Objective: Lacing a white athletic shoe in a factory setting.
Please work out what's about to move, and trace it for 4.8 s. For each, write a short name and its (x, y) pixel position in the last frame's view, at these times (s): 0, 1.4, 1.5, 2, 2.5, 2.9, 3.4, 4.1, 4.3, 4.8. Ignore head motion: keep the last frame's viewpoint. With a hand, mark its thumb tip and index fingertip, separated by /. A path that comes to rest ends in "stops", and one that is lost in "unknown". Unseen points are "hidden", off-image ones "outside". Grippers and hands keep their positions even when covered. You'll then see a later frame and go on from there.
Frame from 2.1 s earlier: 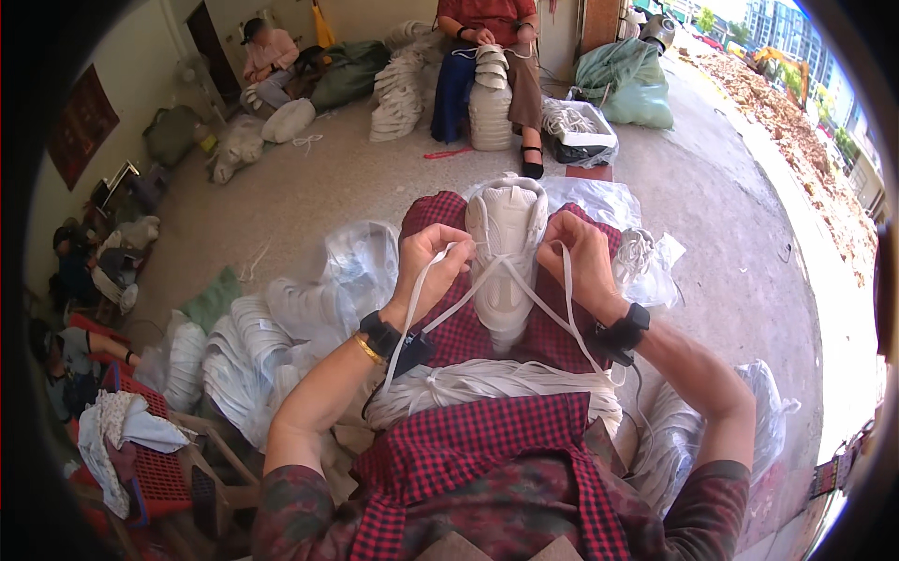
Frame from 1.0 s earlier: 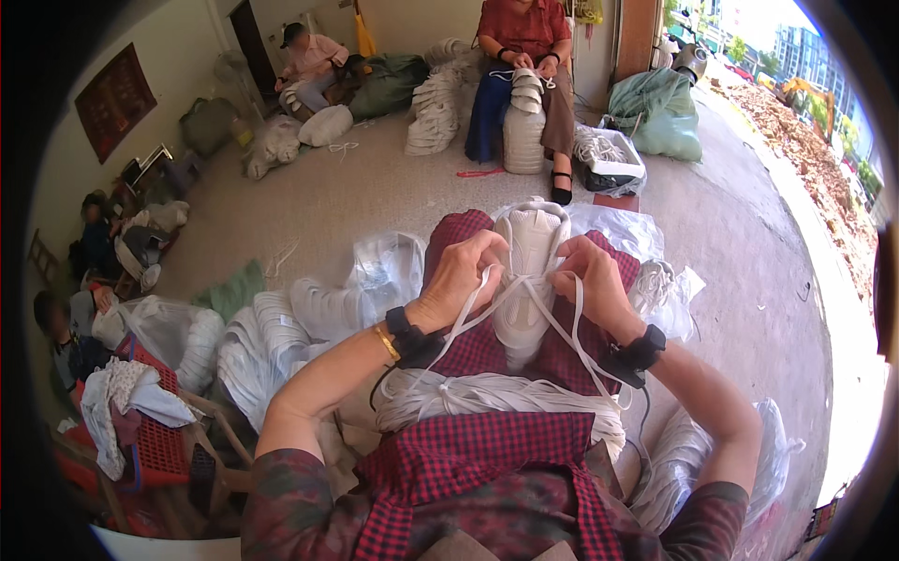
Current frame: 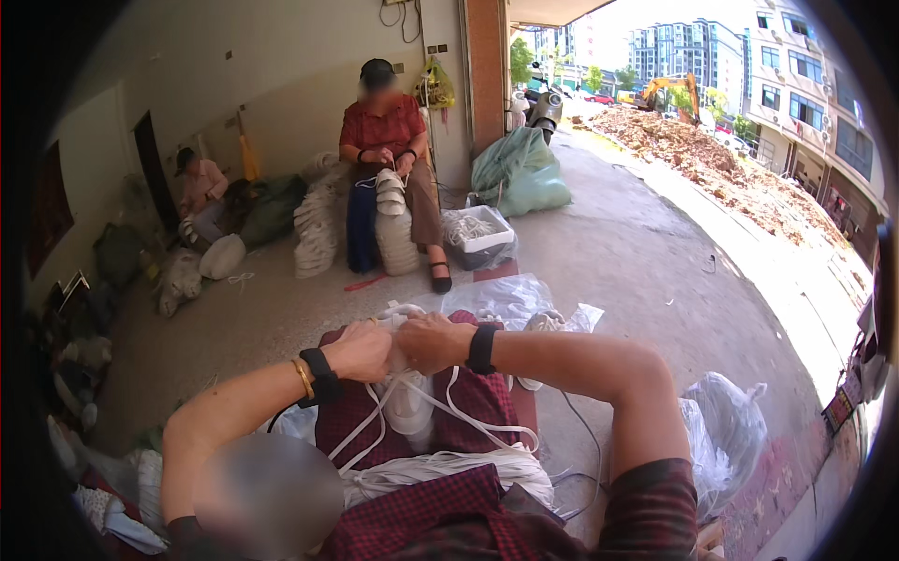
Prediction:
white shoelace: (402, 380) (403, 372) (409, 366) (413, 364) (410, 363) (410, 367) (403, 362) (411, 359) stops
left hand: (380, 363)/(377, 356) (319, 287)/(341, 294) (255, 308)/(271, 309) (291, 348)/(284, 334) (366, 374)/(368, 359) (370, 370)/(368, 362) (338, 363)/(334, 350) (393, 389)/(382, 374) (390, 373)/(378, 355) (371, 362)/(363, 366)
right hand: (420, 363)/(418, 353) (435, 310)/(425, 319) (503, 268)/(488, 280) (555, 296)/(546, 274) (445, 377)/(435, 369) (441, 370)/(433, 359) (434, 363)/(432, 349) (463, 317)/(474, 331) (473, 324)/(479, 339) (439, 345)/(455, 346)

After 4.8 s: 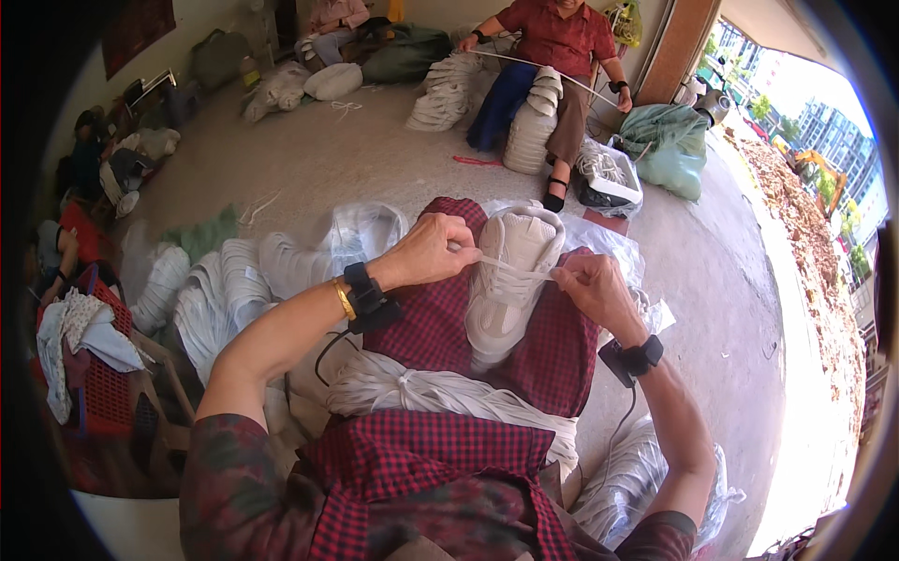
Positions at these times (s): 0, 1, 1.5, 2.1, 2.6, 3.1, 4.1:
white shoelace: (514, 269) (503, 264) (500, 258) (526, 275) (510, 273) stops
left hand: (475, 249)/(462, 248) (298, 176)/(304, 168) unknown
right hand: (556, 268)/(568, 277) (660, 296)/(661, 291) (820, 374)/(823, 371) (689, 304)/(689, 304) (551, 273)/(556, 270) (554, 268)/(556, 266) (545, 268)/(554, 269)

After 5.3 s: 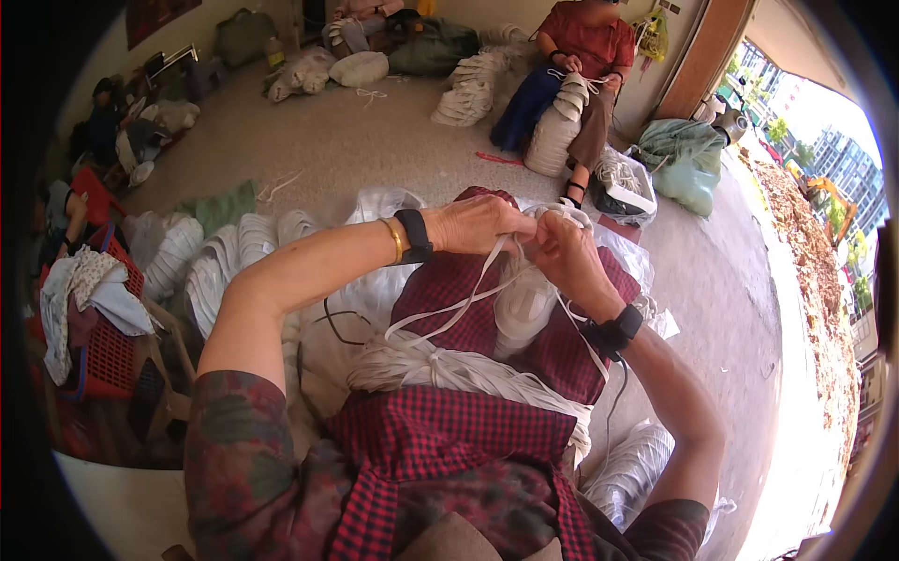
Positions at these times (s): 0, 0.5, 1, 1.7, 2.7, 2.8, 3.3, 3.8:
white shoelace: (517, 272) (537, 274) (551, 292) (537, 274) (536, 278) (540, 276) stops
left hand: (514, 257)/(522, 238) (508, 241)/(524, 242) (594, 278)/(584, 279) (528, 248)/(524, 243) (532, 252)/(532, 248) (536, 253)/(540, 247) (536, 249)/(543, 237) (536, 244)/(550, 219)
right hand: (537, 249)/(544, 242) (584, 251)/(585, 244) (619, 275)/(629, 265) (562, 232)/(560, 221) (560, 229)/(552, 223) (565, 233)/(560, 220) (577, 263)/(577, 239) (567, 264)/(567, 244)

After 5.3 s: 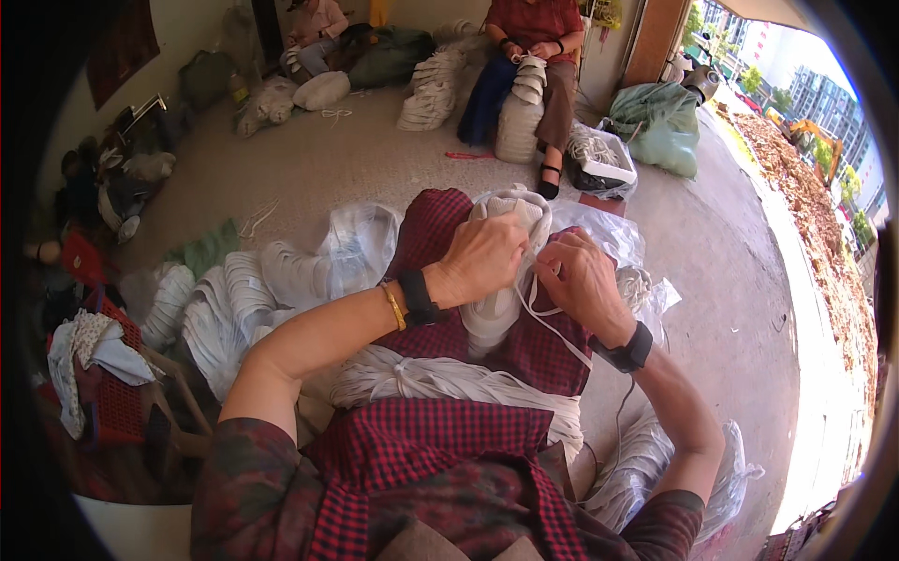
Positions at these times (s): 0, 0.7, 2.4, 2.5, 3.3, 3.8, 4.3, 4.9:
white shoelace: (520, 290) (501, 264) (501, 262) (505, 261) (509, 268) (500, 258) stops
left hand: (513, 250)/(515, 248) (514, 238)/(514, 239) (499, 210)/(501, 202) (511, 235)/(518, 226) (488, 262)/(493, 260) (509, 226)/(517, 198) (500, 239)/(514, 224) (499, 241)/(523, 206)
right hand: (541, 266)/(548, 264) (537, 269)/(540, 267) (527, 208)/(517, 220) (559, 207)/(542, 219) (529, 250)/(530, 245) (531, 247)/(532, 251) (527, 249)/(530, 252) (530, 246)/(537, 238)

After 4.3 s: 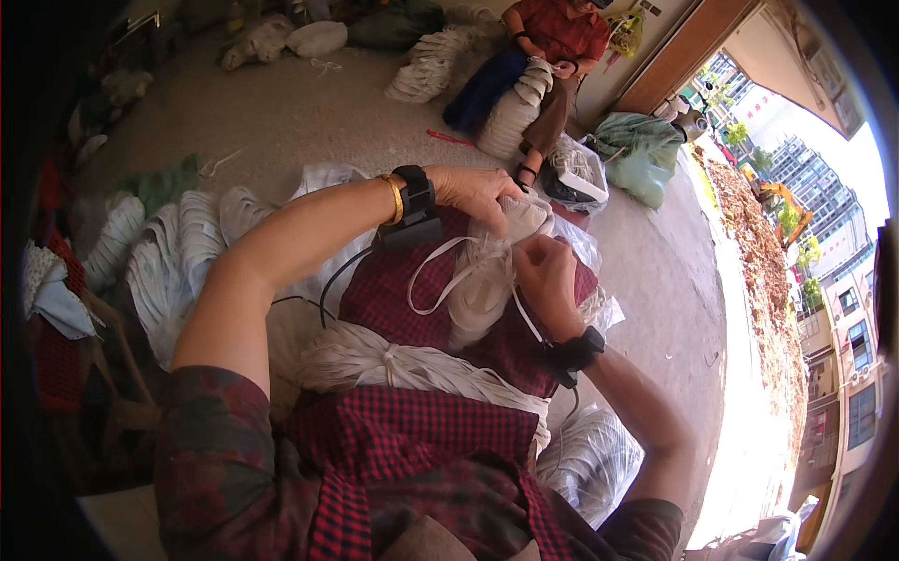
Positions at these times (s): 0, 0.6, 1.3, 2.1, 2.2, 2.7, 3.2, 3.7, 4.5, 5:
left hand: (500, 238)/(512, 225) (498, 239)/(524, 210) (494, 232)/(494, 229) (399, 174)/(403, 170) (333, 143)/(336, 139) (223, 103)/(226, 97) (449, 224)/(444, 212) (430, 207)/(421, 200) (447, 205)/(455, 198) (461, 236)/(468, 223)
right hand: (521, 253)/(522, 255) (528, 252)/(537, 245) (532, 251)/(536, 246) (547, 265)/(543, 261) (545, 266)/(540, 262) (567, 224)/(555, 231) (552, 275)/(537, 253) (552, 262)/(544, 231) (534, 256)/(534, 253) (721, 283)/(721, 277)

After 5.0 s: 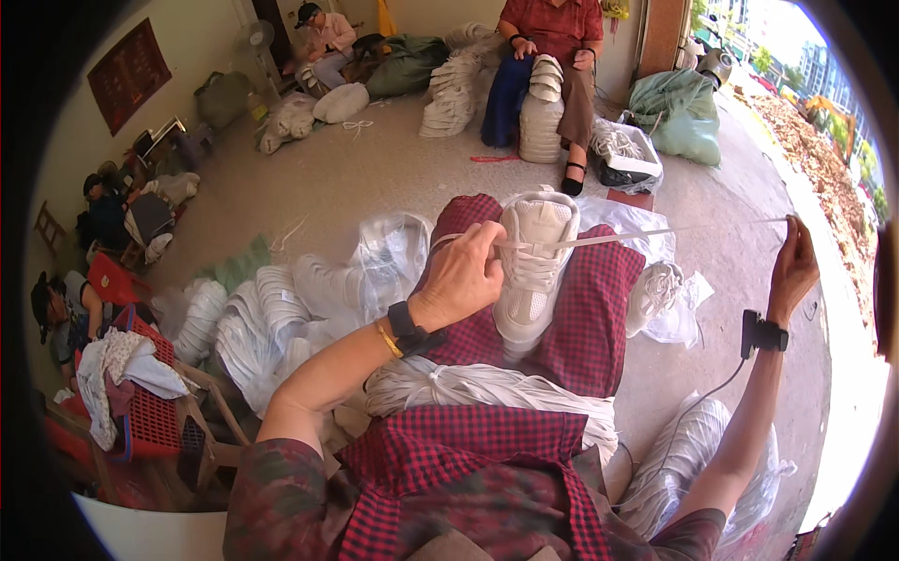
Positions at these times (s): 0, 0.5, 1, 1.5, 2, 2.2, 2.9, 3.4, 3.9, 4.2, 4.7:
left hand: (491, 253)/(496, 239) (506, 239)/(492, 238) (510, 261)/(509, 248) (495, 258)/(501, 244) (501, 260)/(500, 249) (513, 263)/(513, 252) (513, 268)/(495, 256) (520, 282)/(510, 243) (503, 250)/(508, 226) (503, 249)/(515, 231) (503, 256)/(509, 244)
right hand: (779, 220)/(779, 213) (573, 238)/(584, 242) (556, 255)/(558, 244) (549, 273)/(545, 256) (538, 277)/(537, 270) (537, 273)/(544, 264) (575, 243)/(579, 243) (621, 229)/(630, 242) (573, 257)/(580, 235) (558, 265)/(560, 245) (553, 257)/(561, 248)

